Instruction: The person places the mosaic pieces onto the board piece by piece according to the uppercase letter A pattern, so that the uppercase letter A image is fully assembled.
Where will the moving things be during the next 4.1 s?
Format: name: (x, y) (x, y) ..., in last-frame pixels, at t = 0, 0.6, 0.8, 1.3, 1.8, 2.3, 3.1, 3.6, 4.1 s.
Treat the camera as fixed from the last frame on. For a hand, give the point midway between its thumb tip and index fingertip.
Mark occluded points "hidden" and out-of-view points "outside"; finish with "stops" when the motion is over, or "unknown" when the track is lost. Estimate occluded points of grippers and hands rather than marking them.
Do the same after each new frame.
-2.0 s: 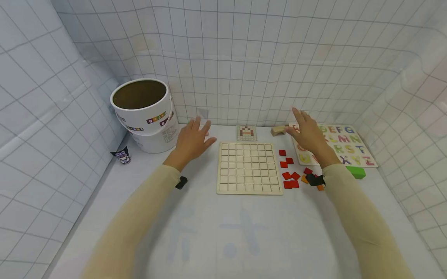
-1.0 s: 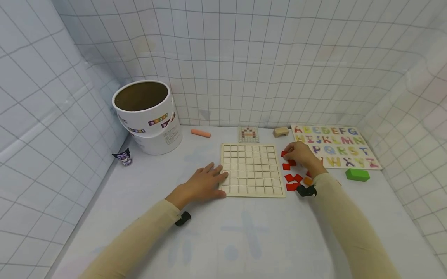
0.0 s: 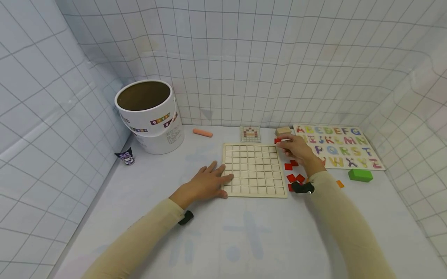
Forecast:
red square mosaic tile: (278, 141) (256, 143) (252, 144) (250, 147) stops
red square mosaic tile: (294, 163) (294, 163) (294, 163) (294, 163) (294, 163) (294, 163) (295, 162) (294, 158) (292, 147)
right hand: (270, 140) (249, 143) (245, 145) (243, 148) (250, 143) (286, 150) (289, 163) (289, 160) (284, 146)

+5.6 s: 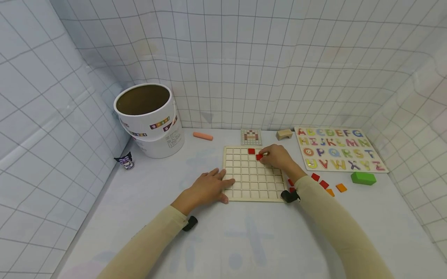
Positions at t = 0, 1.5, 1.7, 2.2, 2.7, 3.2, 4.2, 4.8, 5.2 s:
red square mosaic tile: hidden (289, 170) (288, 169) (292, 162) (283, 158) (269, 165) stops
right hand: (252, 156) (284, 170) (283, 169) (285, 164) (277, 159) (263, 164) (262, 162) (306, 168) (312, 183)

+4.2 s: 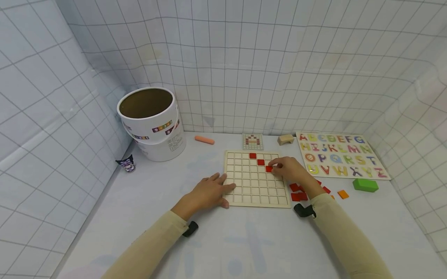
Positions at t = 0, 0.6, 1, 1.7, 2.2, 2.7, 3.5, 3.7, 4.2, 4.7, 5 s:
red square mosaic tile: (326, 190) (326, 190) (326, 190) (326, 187) (325, 179) (298, 169) (270, 175) stops
right hand: (264, 167) (308, 173) (314, 188) (315, 188) (315, 179) (290, 169) (264, 176) (264, 176) (294, 170) (310, 179) (308, 182)

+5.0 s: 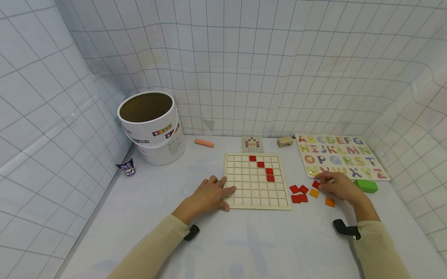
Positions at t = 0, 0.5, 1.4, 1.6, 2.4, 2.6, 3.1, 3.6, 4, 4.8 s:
red square mosaic tile: (316, 184) (316, 185) (317, 184) (318, 183) (301, 169) (287, 174) (274, 183) stops
right hand: (308, 183) (307, 185) (307, 185) (307, 184) (293, 169) (281, 173) (266, 184) (265, 186) (275, 176) (293, 183)

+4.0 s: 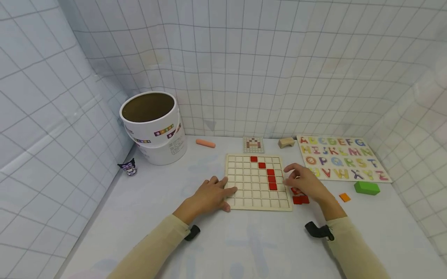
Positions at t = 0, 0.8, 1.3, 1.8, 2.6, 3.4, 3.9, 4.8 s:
red square mosaic tile: (304, 190) (304, 190) (304, 189) (306, 185) (284, 163) (248, 162) stops
right hand: (276, 177) (294, 184) (294, 189) (295, 186) (275, 163) (239, 163) (239, 165) (296, 171)

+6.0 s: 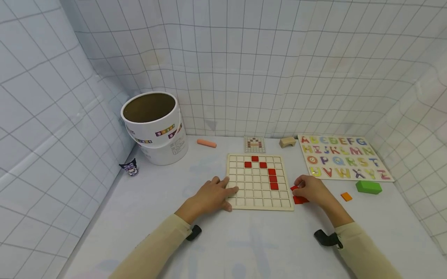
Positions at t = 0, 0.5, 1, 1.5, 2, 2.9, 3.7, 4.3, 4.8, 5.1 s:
red square mosaic tile: (295, 188) (302, 180) (291, 169) (253, 167) (241, 170) stops
red square mosaic tile: (305, 200) (305, 200) (305, 200) (305, 200) (305, 200) (305, 200) (306, 199) (307, 199) (308, 190) (306, 182)
right hand: (286, 189) (291, 181) (281, 169) (246, 167) (234, 171) (281, 180) (295, 199) (296, 199) (296, 193) (295, 185)

